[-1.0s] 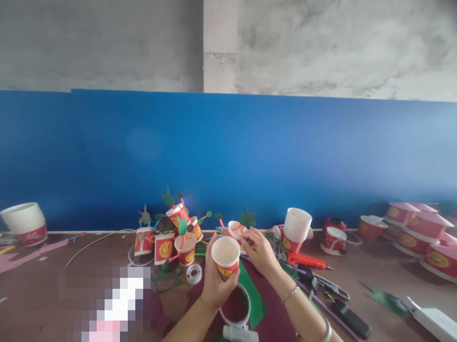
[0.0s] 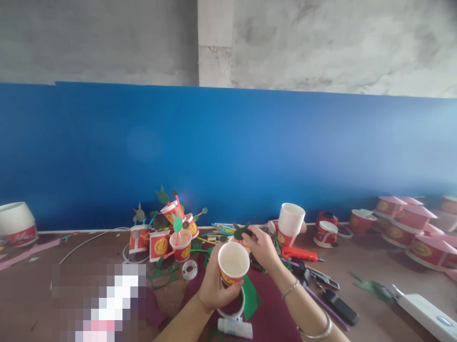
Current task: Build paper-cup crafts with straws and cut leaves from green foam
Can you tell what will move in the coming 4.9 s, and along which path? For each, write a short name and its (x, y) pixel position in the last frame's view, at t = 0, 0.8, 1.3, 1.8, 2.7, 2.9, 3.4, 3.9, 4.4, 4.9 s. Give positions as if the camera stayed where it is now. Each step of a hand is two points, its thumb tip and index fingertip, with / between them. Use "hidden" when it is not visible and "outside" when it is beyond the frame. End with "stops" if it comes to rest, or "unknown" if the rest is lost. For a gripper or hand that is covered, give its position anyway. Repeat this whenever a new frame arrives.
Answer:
red paper cup with yellow emblem: (233, 264) (241, 272) (240, 272) (224, 255) (233, 265) (236, 268) (239, 272) (230, 266) (225, 259) (225, 258)
paper-cup craft with straw and green foam leaf: (241, 243) (243, 246) (245, 246) (241, 254) (249, 267) (252, 269) (256, 271) (228, 234) (202, 233) (204, 233)
left hand: (238, 279)/(226, 244) (244, 289)/(242, 255) (242, 289)/(237, 254) (234, 267)/(223, 243) (239, 281)/(230, 249) (240, 285)/(234, 252) (241, 291)/(238, 257) (239, 280)/(232, 252) (233, 270)/(227, 250) (234, 271)/(220, 246)
right hand: (244, 234)/(240, 229) (236, 242)/(236, 245) (239, 242)/(237, 241) (241, 244)/(238, 223) (239, 235)/(241, 241) (236, 238)/(241, 245) (234, 243)/(237, 245) (226, 216)/(228, 218) (206, 213)/(205, 209) (207, 212)/(208, 214)

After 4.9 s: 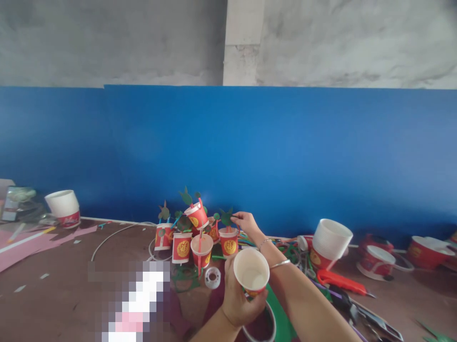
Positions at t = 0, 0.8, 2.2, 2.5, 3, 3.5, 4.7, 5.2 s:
red paper cup with yellow emblem: (251, 273) (248, 269) (265, 283) (306, 322) (249, 279) (259, 275) (251, 268) (251, 268)
black-handled scissors: hidden hidden (279, 283) (279, 275) (279, 261) (285, 283) (288, 305) (285, 301)
left hand: (260, 288)/(246, 258) (258, 284)/(241, 255) (271, 287)/(267, 265) outside/(304, 303) (260, 285)/(249, 267) (262, 274)/(251, 252) (251, 266)/(251, 266) (250, 265)/(249, 263)
right hand: (230, 217)/(230, 219) (238, 223)/(233, 212) (290, 294)/(276, 275) (284, 282)/(278, 277) (280, 276)/(277, 259) (273, 286)/(272, 277) (296, 300)/(281, 315) (289, 289)/(279, 313)

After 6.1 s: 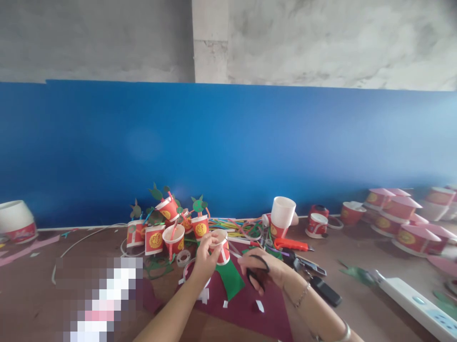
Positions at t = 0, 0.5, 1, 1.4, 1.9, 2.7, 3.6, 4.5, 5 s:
red paper cup with yellow emblem: (221, 247) (221, 247) (220, 247) (222, 247) (221, 247) (221, 247) (222, 237) (217, 234) (220, 239)
black-handled scissors: (246, 262) (246, 257) (247, 253) (248, 266) (246, 264) (247, 266) (249, 253) stops
left hand: (220, 245)/(220, 245) (220, 244)/(220, 244) (219, 243)/(219, 243) (222, 246)/(222, 248) (221, 245)/(220, 246) (222, 246)/(221, 249) (223, 244)/(208, 226) (223, 242)/(208, 227) (222, 243)/(213, 237)
right hand: (238, 258)/(243, 275) (242, 245)/(242, 265) (244, 240)/(241, 260) (236, 275)/(244, 268) (237, 267)/(242, 266) (238, 274)/(243, 266) (244, 247)/(243, 254) (245, 246)/(244, 256) (248, 271)/(252, 258)

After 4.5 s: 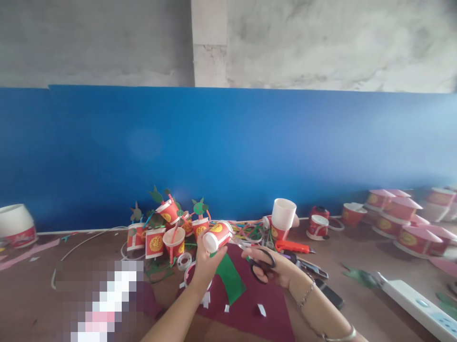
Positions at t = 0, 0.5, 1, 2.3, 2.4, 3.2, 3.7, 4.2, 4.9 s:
red paper cup with yellow emblem: (218, 237) (221, 241) (227, 244) (231, 248) (230, 250) (226, 246) (213, 240) stops
black-handled scissors: (252, 256) (253, 258) (255, 243) (249, 248) (248, 250) (245, 256) (244, 263) stops
left hand: (224, 245)/(209, 229) (223, 246)/(214, 240) (232, 257)/(220, 239) (236, 259)/(226, 241) (237, 261)/(229, 242) (234, 257)/(222, 239) (226, 248)/(215, 232) stops
right hand: (247, 249)/(246, 259) (249, 274)/(254, 261) (247, 240)/(247, 244) (244, 251)/(242, 241) (243, 251)/(242, 245) (234, 261)/(236, 246) (245, 265)/(241, 275) (243, 262)/(238, 278) (243, 258)/(238, 278)

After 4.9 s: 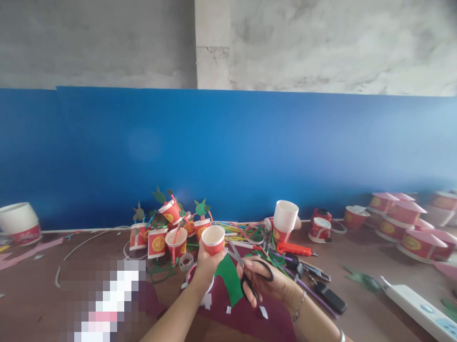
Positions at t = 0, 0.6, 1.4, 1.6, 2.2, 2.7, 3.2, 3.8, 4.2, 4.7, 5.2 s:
red paper cup with yellow emblem: (214, 240) (213, 241) (217, 242) (217, 244) stops
left hand: (226, 249)/(217, 234) (226, 250)/(216, 234) (224, 251)/(209, 232) (224, 252)/(211, 236) (220, 249)/(219, 252) (216, 248)/(220, 250) (218, 249)/(222, 254) stops

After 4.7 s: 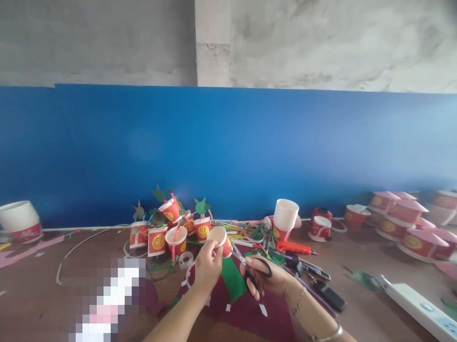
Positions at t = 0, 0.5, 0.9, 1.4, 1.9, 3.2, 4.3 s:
left hand: (219, 247)/(221, 251) (219, 247)/(221, 251) (220, 247)/(222, 255) (219, 248)/(221, 255) (219, 247)/(221, 253) (220, 247)/(222, 254) (225, 251)/(214, 231)
right hand: (245, 256)/(241, 276) (244, 256)/(242, 275) (241, 254)/(245, 270) (236, 263)/(244, 276) (237, 260)/(243, 276) (236, 260)/(242, 271) (243, 260)/(248, 265)

